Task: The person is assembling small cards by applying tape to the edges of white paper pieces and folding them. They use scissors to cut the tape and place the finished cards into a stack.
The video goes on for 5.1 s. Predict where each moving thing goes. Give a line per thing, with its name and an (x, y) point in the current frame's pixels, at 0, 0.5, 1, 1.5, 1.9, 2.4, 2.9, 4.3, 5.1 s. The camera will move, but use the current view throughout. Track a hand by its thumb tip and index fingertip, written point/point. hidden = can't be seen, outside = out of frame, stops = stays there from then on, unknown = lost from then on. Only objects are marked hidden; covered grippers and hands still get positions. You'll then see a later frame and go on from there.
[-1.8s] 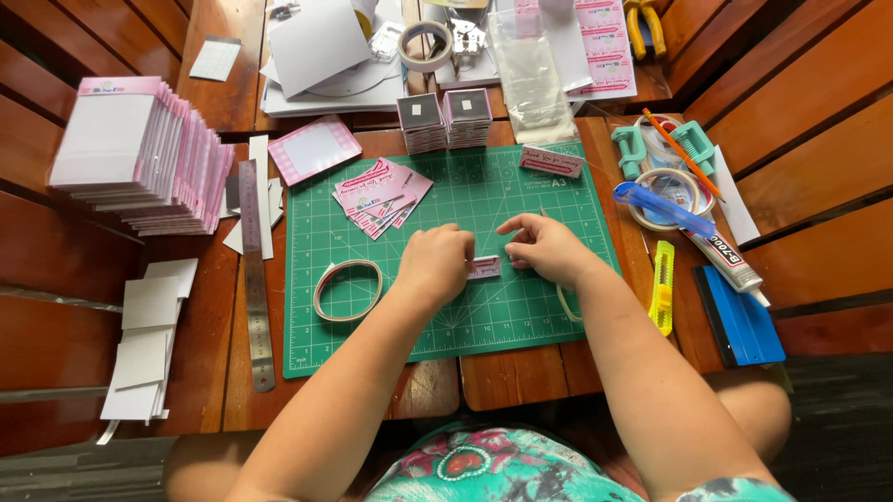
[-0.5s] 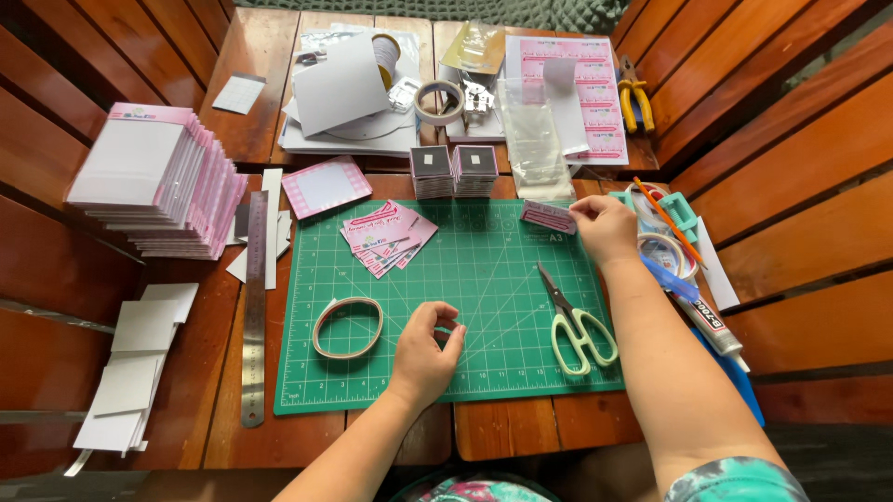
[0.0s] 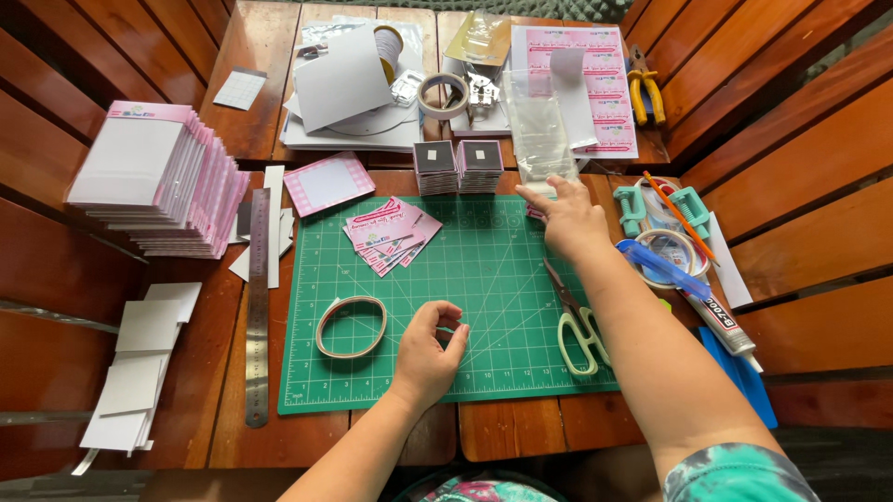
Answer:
folded pink printed card: (536, 211) (538, 211) (546, 213) (554, 216) stops
thin roll of double-sided tape: (352, 328) (352, 328) (352, 328) (352, 328) (380, 316) (470, 322) (501, 340) (518, 330) (524, 326)
pink printed card with white back: (385, 226) (385, 226) (385, 226) (385, 226) (385, 226) (385, 226) (386, 221) (385, 220) (454, 305)
left hand: (464, 328)/(458, 317) (464, 328)/(458, 317) (464, 327)/(457, 316) (295, 305)/(296, 298) (333, 341)/(337, 328) (364, 250)/(362, 229) (372, 256)/(359, 240) (372, 243)/(364, 239) (445, 293)/(441, 288)
right hand: (548, 219)/(524, 195) (552, 227)/(545, 196) (529, 237)/(530, 195) (448, 369)/(442, 357) (349, 359)/(340, 330) (455, 362)/(453, 352) (484, 365)/(484, 360) (515, 348)/(503, 343) (531, 346)/(512, 344)

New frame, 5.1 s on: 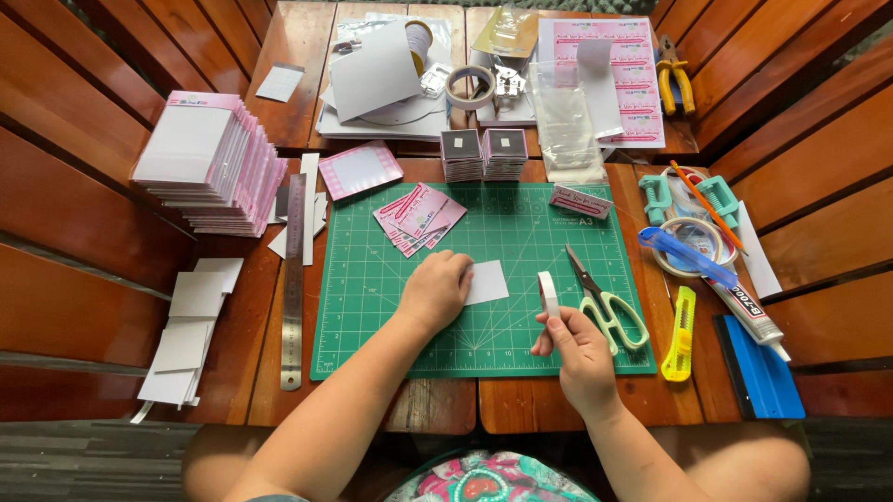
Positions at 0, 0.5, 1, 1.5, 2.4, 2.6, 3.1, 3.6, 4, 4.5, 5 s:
thin roll of double-sided tape: (548, 303) (536, 308) (543, 300) (552, 343) (515, 314) stops
pink printed card with white back: (480, 283) (474, 284) (474, 284) (474, 285) (465, 285) stops
left hand: (471, 272)/(468, 269) (524, 319)/(522, 303) (511, 325)/(508, 328) (447, 276)/(451, 270) (448, 288)/(451, 282) (448, 289)/(451, 282) (449, 289)/(452, 281) (450, 289)/(452, 282) (452, 293)/(453, 283) (453, 299)/(453, 282) (456, 304)/(453, 282)
right hand: (554, 321)/(536, 320) (531, 328)/(514, 326) (535, 318)/(540, 306) (524, 334)/(527, 333) (472, 297)/(475, 295) stops

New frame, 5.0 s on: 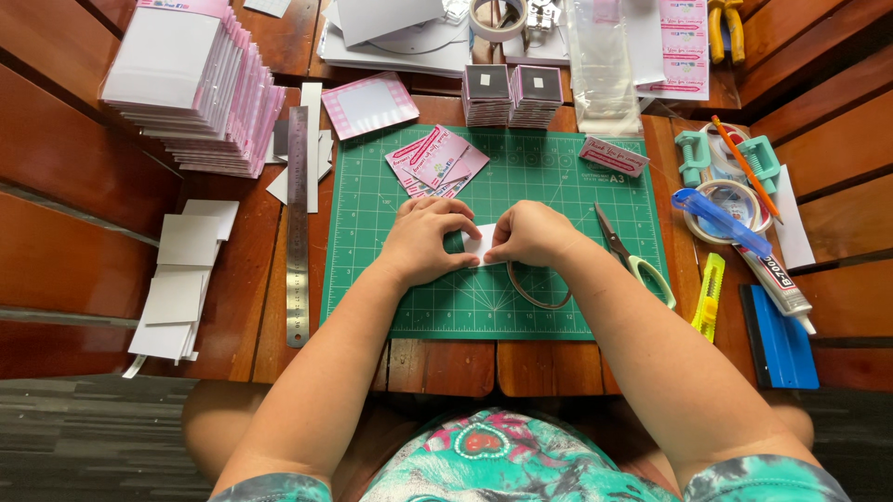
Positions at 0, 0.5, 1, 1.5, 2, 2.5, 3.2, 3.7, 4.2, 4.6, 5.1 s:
thin roll of double-sided tape: (539, 278) (540, 281) (569, 255) (599, 246) (601, 247) (601, 245) (608, 247) (610, 248) (589, 254) (580, 258) (570, 249)
left hand: (477, 264)/(474, 241) (479, 267)/(474, 239) (481, 266)/(477, 238) (481, 265)/(476, 237) (480, 264)/(476, 237) (480, 264)/(477, 237) (527, 257)/(487, 216) (487, 264)/(475, 236) (521, 283)/(522, 250) (530, 291)/(528, 252) (530, 294)/(531, 260)
right hand: (491, 257)/(498, 256) (483, 256)/(496, 250) (529, 247)/(538, 250) (533, 245)/(547, 248) (531, 245)/(546, 244) (530, 247)/(546, 238) (535, 245)/(551, 234) (531, 247)/(557, 233) (536, 251)/(553, 243) (545, 238)/(551, 241) (552, 234)/(550, 229)

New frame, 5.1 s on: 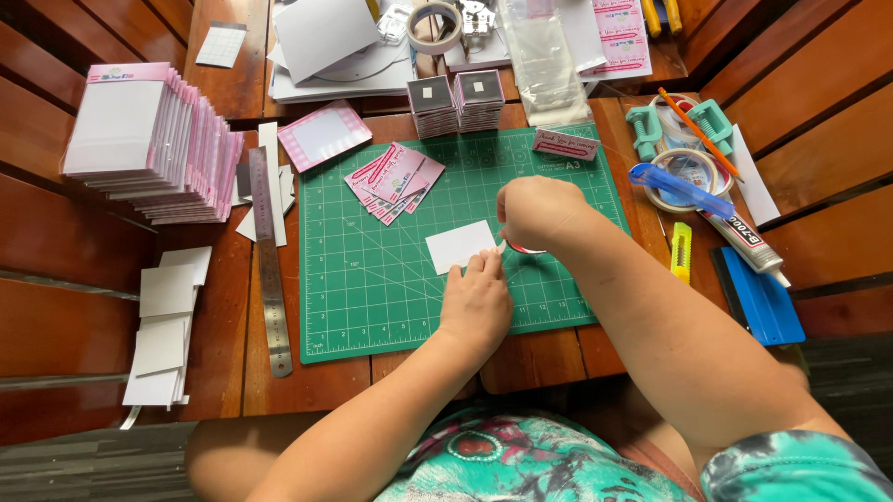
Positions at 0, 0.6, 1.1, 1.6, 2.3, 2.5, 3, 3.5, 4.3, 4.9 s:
thin roll of double-sided tape: (527, 241) (507, 225) (490, 211) (483, 214) (478, 214) (480, 213) (481, 212) (481, 212) (446, 200) (438, 200)
scissors with pale green handles: (599, 242) (599, 242) (590, 244) (579, 253) (549, 267) (546, 265) (544, 261) (541, 261) (587, 228) (588, 229)
left hand: (500, 291)/(497, 258) (479, 248)/(482, 232) (496, 239)/(491, 235) (493, 243)/(488, 239) (487, 242)/(477, 242) (489, 242)/(479, 241) (486, 238)/(479, 240) (488, 238)/(481, 240) (451, 222)/(456, 225) (444, 220)/(450, 224)
right hand: (506, 230)/(505, 225) (471, 233)/(476, 229) (594, 276)/(596, 245) (596, 292)/(583, 250) (560, 297)/(559, 261) (558, 293)/(555, 258) (556, 290)/(553, 255) (553, 290)/(551, 255) (595, 252)/(593, 225) (488, 263)/(491, 231)

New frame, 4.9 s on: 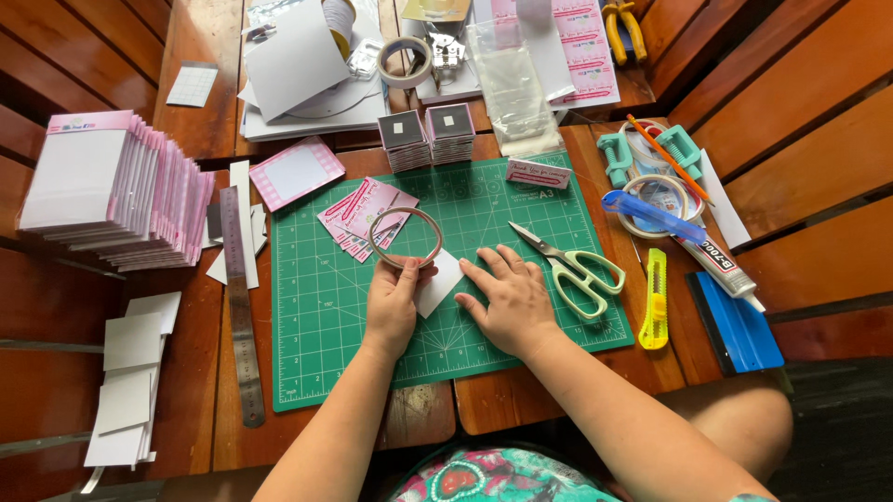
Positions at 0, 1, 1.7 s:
right hand: (459, 298)/(462, 265) (452, 280)/(461, 271) (443, 268)/(463, 272)

